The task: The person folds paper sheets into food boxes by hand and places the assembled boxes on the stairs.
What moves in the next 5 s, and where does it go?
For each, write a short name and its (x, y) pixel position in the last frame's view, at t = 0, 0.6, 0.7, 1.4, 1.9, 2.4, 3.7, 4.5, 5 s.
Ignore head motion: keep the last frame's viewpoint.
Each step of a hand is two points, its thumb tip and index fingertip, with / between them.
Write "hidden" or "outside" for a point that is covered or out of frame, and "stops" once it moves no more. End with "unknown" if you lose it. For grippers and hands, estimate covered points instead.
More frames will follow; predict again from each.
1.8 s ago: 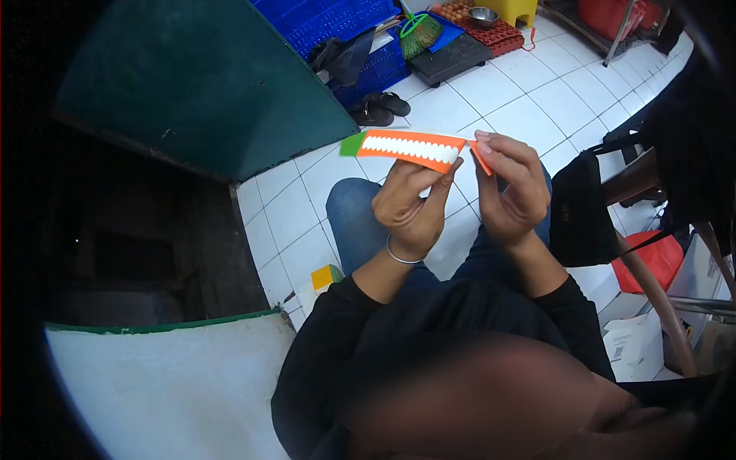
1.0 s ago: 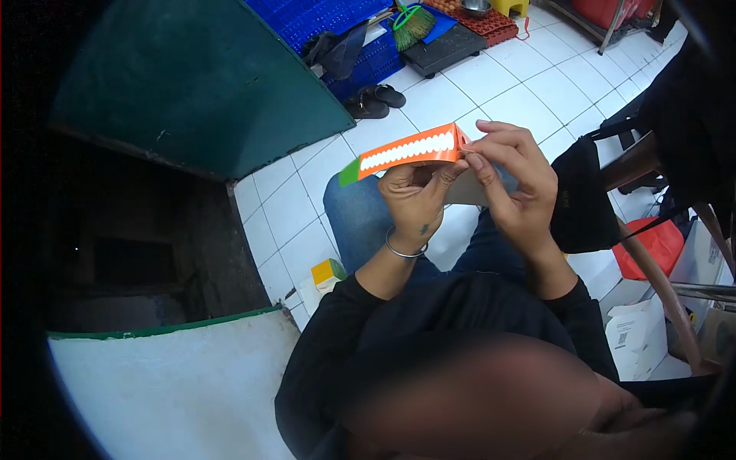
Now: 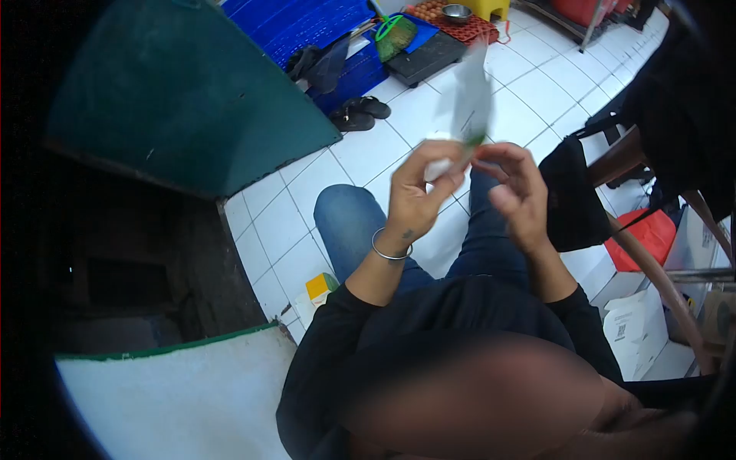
printed paper food box: (469, 106) (509, 140) (506, 135) (488, 133) (483, 131) (477, 163) (509, 138) (512, 134) (500, 150)
left hand: (457, 174)/(460, 150) (516, 211)/(509, 211) (517, 213)/(509, 216) (518, 221)/(516, 219) (515, 213)/(514, 213) (519, 212)/(518, 212) (472, 164)/(491, 188) (485, 183)/(493, 176) (494, 188)/(504, 196)
right hand: (494, 183)/(490, 144) (535, 209)/(536, 211) (535, 212)/(537, 214) (528, 214)/(528, 216) (520, 219)/(523, 213) (529, 201)/(503, 208) (531, 202)/(508, 205) (532, 199)/(509, 203) (544, 191)/(512, 205)

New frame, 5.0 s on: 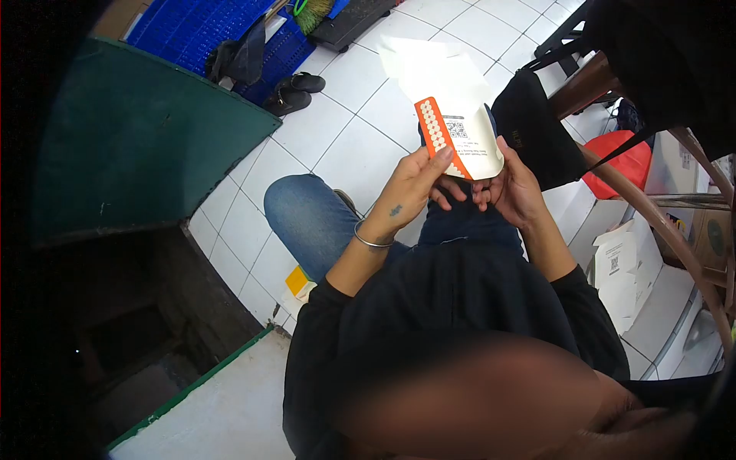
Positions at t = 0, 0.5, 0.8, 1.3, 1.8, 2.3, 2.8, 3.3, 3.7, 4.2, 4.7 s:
printed paper food box: (446, 101) (461, 74) (433, 83) (484, 118) (458, 125) (454, 124) (465, 117) (457, 118) (470, 147) (471, 151) (467, 143)
left hand: (446, 148)/(461, 153) (446, 142)/(454, 148) (417, 127)/(435, 143) (448, 146)/(431, 139) (481, 156)/(475, 155) (481, 154)/(478, 150) (486, 151)/(482, 140) (476, 148)/(473, 131) (463, 138)/(457, 122) (467, 152)/(461, 146) (477, 159)/(469, 151)
right hand: (507, 138)/(472, 160) (494, 153)/(478, 164) (466, 167)/(465, 175) (527, 133)/(516, 141) (508, 149)/(506, 142) (495, 154)/(494, 147) (493, 154)/(492, 147) (486, 155)/(491, 131) (479, 149)/(477, 116) (492, 146)/(493, 126) (497, 151)/(496, 135)

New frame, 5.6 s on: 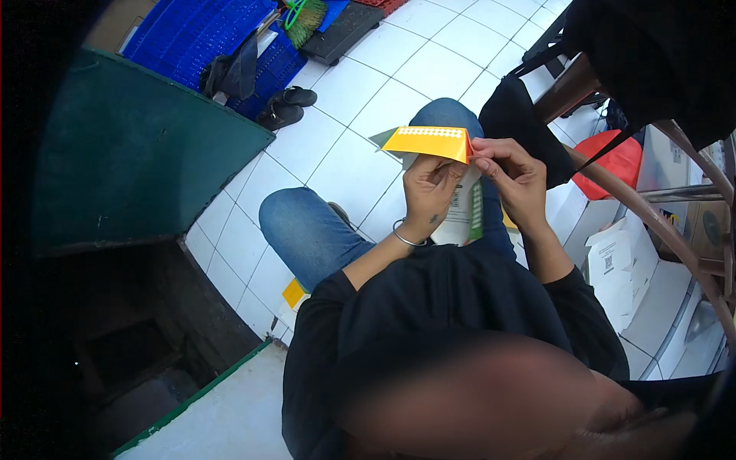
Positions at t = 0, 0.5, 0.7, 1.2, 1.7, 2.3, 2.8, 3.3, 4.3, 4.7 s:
printed paper food box: (444, 147) (447, 136) (442, 102) (437, 132) (443, 146) (430, 172) (421, 161) (411, 154) (418, 167) (417, 162)
left hand: (465, 164)/(461, 149) (441, 150)/(447, 120) (462, 177)/(470, 156) (439, 128)/(448, 126) (457, 149)/(458, 146) (473, 177)/(467, 162) (459, 169)/(459, 152) (446, 159)/(454, 142) (454, 175)/(449, 173) (453, 183)/(448, 170)
right hand: (478, 165)/(478, 155) (461, 192)/(471, 137) (503, 169)/(491, 132) (483, 167)/(475, 137) (486, 165)/(487, 161) (489, 165)/(490, 169) (480, 173)/(482, 170) (455, 191)/(467, 138) (467, 166)/(467, 170) (463, 167)/(461, 169)

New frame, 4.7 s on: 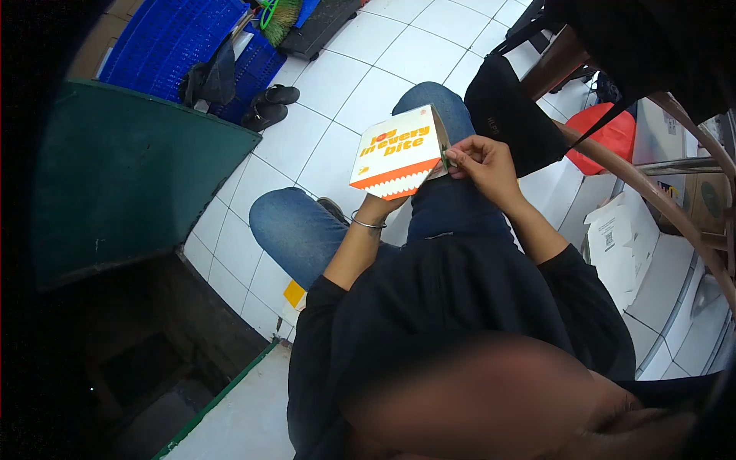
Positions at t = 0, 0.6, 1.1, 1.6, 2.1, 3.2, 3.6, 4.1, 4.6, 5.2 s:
printed paper food box: (403, 152) (404, 137) (399, 138) (404, 136) (401, 130) (426, 115) (467, 121) (506, 191) (575, 194) (525, 210)
left hand: (442, 170)/(436, 157) (449, 160)/(441, 150) (443, 154)/(444, 155) (450, 158)/(442, 154) (438, 148)/(440, 153) (410, 148)/(422, 141) (415, 148)/(428, 133) (443, 169)/(477, 158) (524, 214)/(523, 133) (515, 227)/(549, 177)
right hand: (451, 153)/(449, 155) (455, 154)/(451, 156) (457, 147)/(453, 146) (456, 150)/(451, 151) (453, 151)/(449, 147) (442, 172)/(490, 108) (485, 134)/(479, 113) (546, 199)/(582, 153) (629, 240)/(643, 215) (523, 245)/(543, 190)

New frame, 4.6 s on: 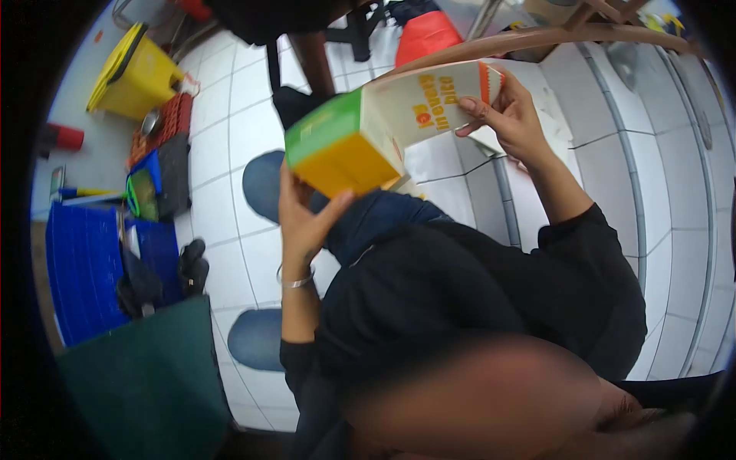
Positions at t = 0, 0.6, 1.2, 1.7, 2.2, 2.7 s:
printed paper food box: (374, 132) (361, 183) (427, 178) (399, 178) (435, 158) (438, 158)
left hand: (352, 190)/(300, 139) (359, 206)/(342, 146) (255, 200)/(246, 184) (231, 231)/(228, 222) (230, 235)/(228, 226) (234, 231)/(232, 222)
right hand: (463, 106)/(458, 74) (393, 206)/(371, 151) (425, 159)/(417, 169) (398, 158)/(383, 171) (437, 136)/(431, 143) (435, 142)/(442, 128)

